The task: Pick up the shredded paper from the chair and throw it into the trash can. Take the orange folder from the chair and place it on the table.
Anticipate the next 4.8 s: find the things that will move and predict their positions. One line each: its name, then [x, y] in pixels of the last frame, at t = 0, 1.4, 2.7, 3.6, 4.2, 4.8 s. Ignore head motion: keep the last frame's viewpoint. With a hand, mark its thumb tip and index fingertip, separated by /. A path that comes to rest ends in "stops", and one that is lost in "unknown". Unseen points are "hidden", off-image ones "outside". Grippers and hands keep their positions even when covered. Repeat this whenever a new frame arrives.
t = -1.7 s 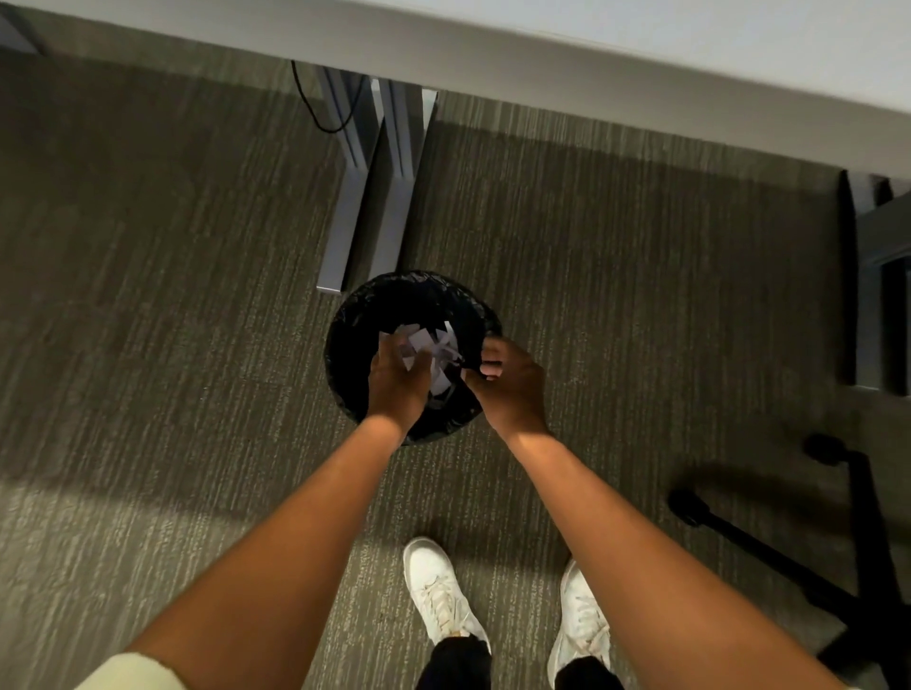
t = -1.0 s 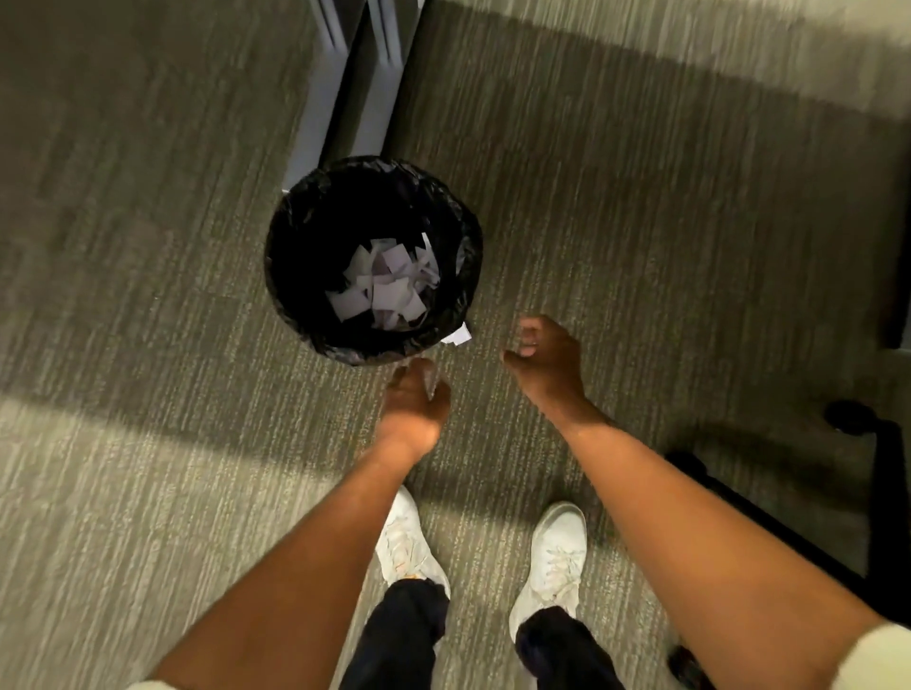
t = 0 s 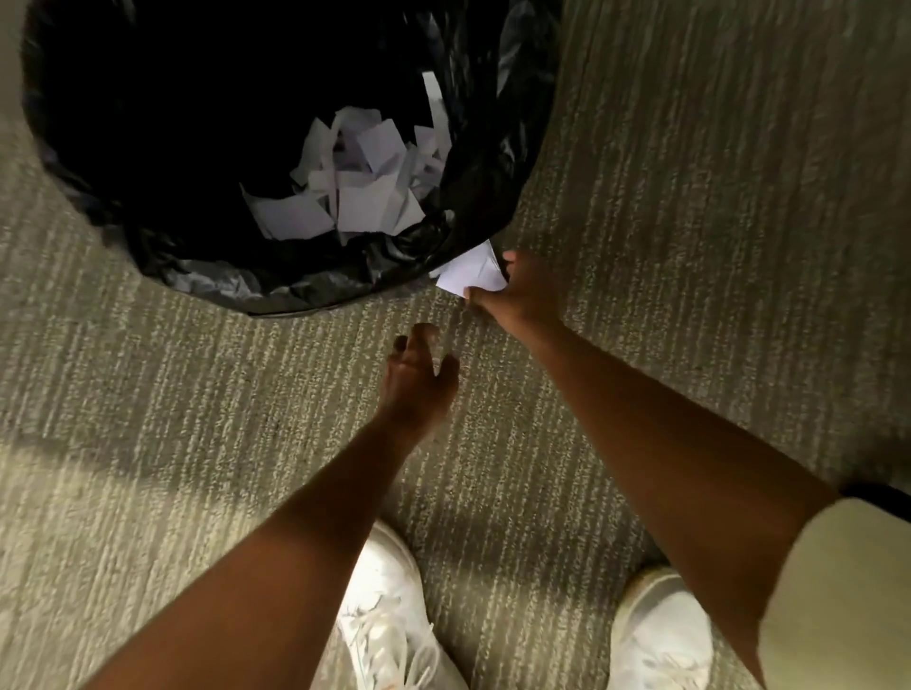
small white paper scraps: [473, 270] [750, 192] hidden hidden hidden hidden
left hand: [452, 351]/[435, 325] [404, 378]/[372, 318] unknown
right hand: [462, 290]/[498, 264] [715, 260]/[743, 271] unknown

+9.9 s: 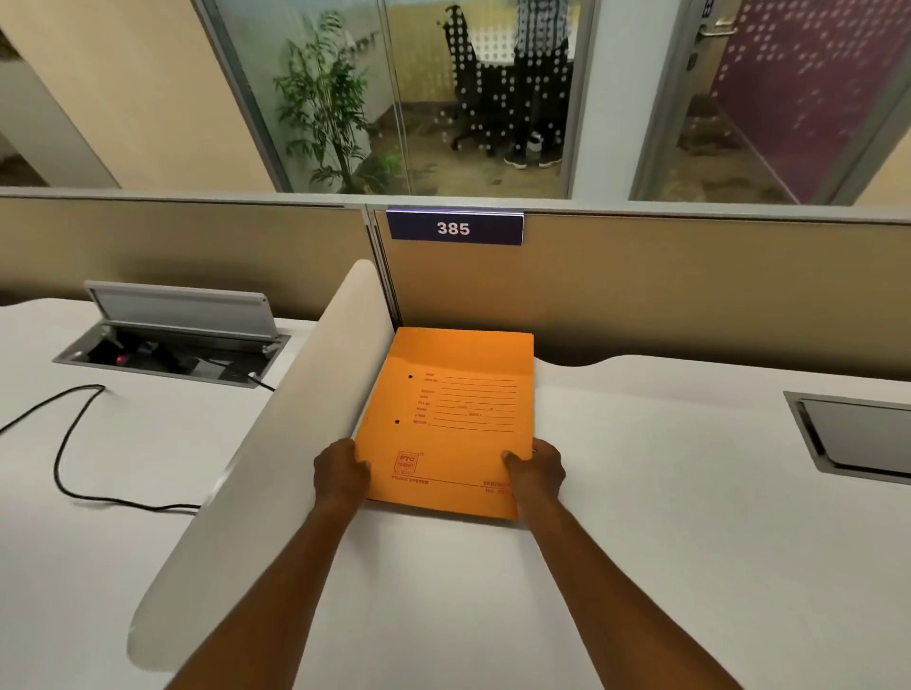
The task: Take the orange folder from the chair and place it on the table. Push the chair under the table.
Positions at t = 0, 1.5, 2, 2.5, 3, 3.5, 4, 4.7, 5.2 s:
left hand: [361, 465]/[352, 459] outside/[377, 624] outside outside unknown
right hand: [507, 448]/[518, 443] [566, 664]/[596, 617] outside outside unknown

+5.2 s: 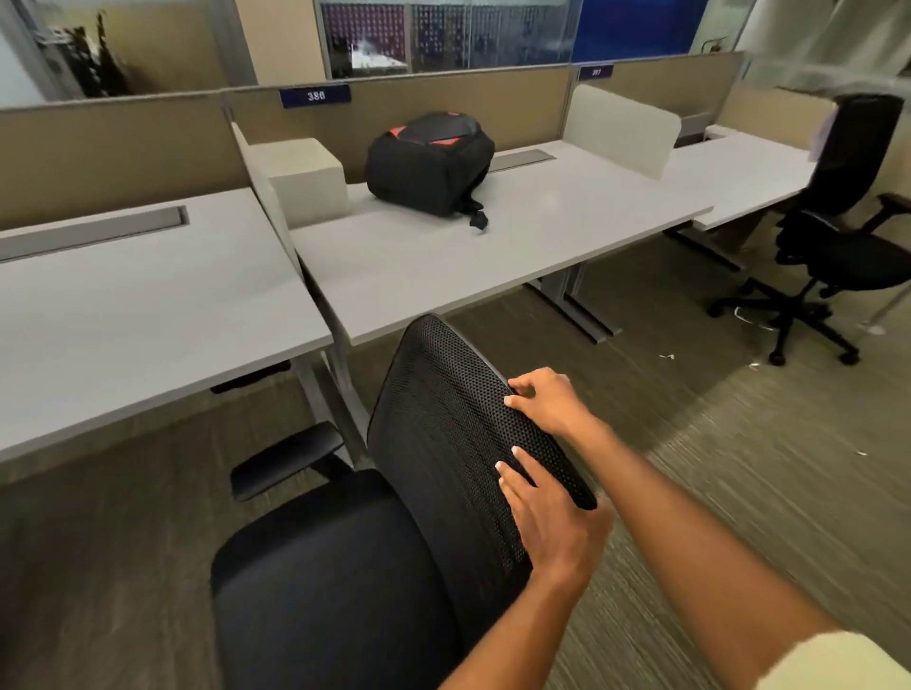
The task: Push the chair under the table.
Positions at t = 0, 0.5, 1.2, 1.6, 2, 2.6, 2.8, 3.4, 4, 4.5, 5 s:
black mesh-back office chair: [406, 512] [396, 539] [257, 653] outside outside outside outside outside outside outside outside
left hand: [609, 490]/[513, 451] [579, 585]/[484, 505] outside outside outside outside outside outside outside outside outside
right hand: [504, 400]/[510, 384] [493, 447]/[503, 424] outside outside outside outside outside outside outside outside outside

